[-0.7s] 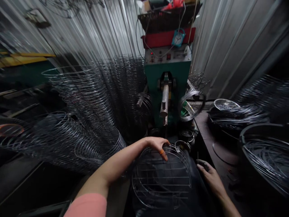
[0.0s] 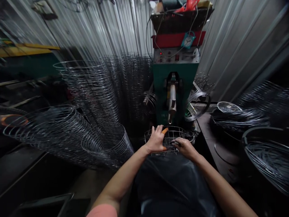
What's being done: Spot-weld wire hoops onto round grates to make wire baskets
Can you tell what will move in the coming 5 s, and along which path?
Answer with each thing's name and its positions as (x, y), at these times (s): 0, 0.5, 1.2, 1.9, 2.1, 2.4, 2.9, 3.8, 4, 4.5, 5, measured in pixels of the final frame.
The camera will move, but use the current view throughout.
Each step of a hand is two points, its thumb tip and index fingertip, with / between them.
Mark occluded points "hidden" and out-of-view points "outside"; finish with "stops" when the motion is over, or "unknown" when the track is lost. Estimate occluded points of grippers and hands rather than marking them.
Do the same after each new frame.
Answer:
round wire grate basket: (168, 142) (168, 140) (168, 136) (166, 129) (167, 127) (168, 127) (169, 132) (171, 142) (170, 142) (170, 138) (171, 138)
small metal pliers: (176, 143) (175, 142) (172, 134) (178, 125) (177, 123) (183, 125) (194, 151) (176, 145) (175, 145) (173, 140) (172, 137)
left hand: (168, 150)/(167, 128) (166, 146)/(166, 127) (167, 139)/(166, 122) (166, 131)/(164, 116) (166, 128)/(164, 114) (166, 128)/(163, 114) unknown
right hand: (172, 143)/(170, 143) (172, 143)/(170, 143) (173, 134)/(169, 135) (176, 124)/(175, 126) (175, 120)/(174, 123) (179, 123)/(181, 123) (193, 147)/(192, 146) (177, 147)/(172, 143) (176, 149)/(170, 144) (174, 141)/(169, 141) (174, 139)/(169, 139)

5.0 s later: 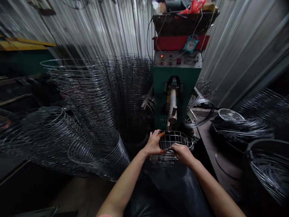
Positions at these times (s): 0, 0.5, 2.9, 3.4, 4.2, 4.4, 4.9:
round wire grate basket: (169, 147) (168, 144) (168, 148) (167, 152) (169, 147) (169, 145) (168, 143)
small metal pliers: (171, 148) (171, 145) (191, 170) (174, 154) (173, 151) (172, 148) (173, 144)
left hand: (165, 153)/(164, 133) (166, 147)/(164, 129) (161, 160)/(154, 137) (164, 161)/(162, 139) (164, 156)/(163, 134) (164, 153)/(163, 132) (165, 148)/(163, 129)
right hand: (173, 150)/(168, 150) (172, 144)/(168, 143) (185, 175)/(181, 173) (171, 154)/(169, 154) (174, 153)/(169, 152) (172, 149)/(169, 149) (173, 145)/(169, 144)

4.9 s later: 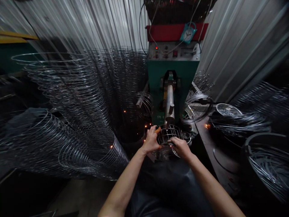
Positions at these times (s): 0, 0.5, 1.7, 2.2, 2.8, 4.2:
round wire grate basket: (166, 142) (166, 136) (163, 148) (165, 152) (165, 148) (165, 136)
small metal pliers: (171, 143) (180, 145) (193, 171) (171, 155) (169, 152) (184, 162)
left hand: (163, 147)/(161, 128) (163, 140)/(159, 123) (159, 157)/(152, 135) (164, 163)/(164, 139) (163, 156)/(162, 134) (165, 138)/(161, 121)
right hand: (171, 144)/(167, 143) (177, 145)/(176, 142) (188, 173)/(184, 167) (168, 154)/(166, 154) (170, 153)/(165, 152) (180, 160)/(180, 157)

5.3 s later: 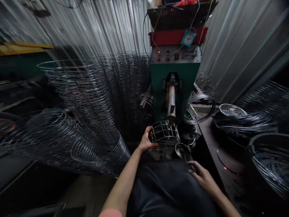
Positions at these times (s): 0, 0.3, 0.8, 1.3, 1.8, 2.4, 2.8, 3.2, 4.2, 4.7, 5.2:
round wire grate basket: (164, 140) (165, 152) (167, 151) (165, 146) (165, 142) (165, 136) (165, 133) (165, 131) (167, 156) (165, 161) (164, 160)
small metal pliers: (192, 166) (173, 154) (176, 154) (171, 149) (172, 141) (177, 134) (177, 130) (187, 158) (197, 178) stops
left hand: (158, 145)/(151, 126) (161, 162)/(163, 138) (166, 159)/(167, 135) (163, 154)/(165, 132) (164, 148)/(165, 127) (165, 140)/(164, 122) (165, 134)/(163, 118) (156, 141)/(152, 120) (155, 166)/(157, 143) (153, 171)/(157, 149) (153, 171)/(156, 149)
right hand: (189, 170)/(187, 166) (171, 157)/(169, 158) (174, 156)/(170, 152) (170, 150)/(168, 150) (170, 142)/(168, 142) (174, 135)/(173, 132) (175, 128)/(173, 129) (190, 159)/(190, 156) (193, 176)/(193, 175) stops

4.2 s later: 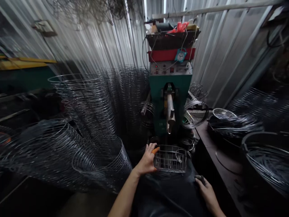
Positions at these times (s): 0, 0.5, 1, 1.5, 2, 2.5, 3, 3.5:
small metal pliers: (200, 179) (201, 181) (201, 180) (201, 180) (201, 180) (201, 181) (200, 184) (188, 171)
right hand: (195, 178)/(196, 177) (197, 180)/(196, 178) (197, 179)/(196, 178) (197, 179)/(196, 178) (196, 179)/(196, 178) (197, 179)/(196, 178) (196, 182)/(196, 181) (184, 175)/(182, 172)

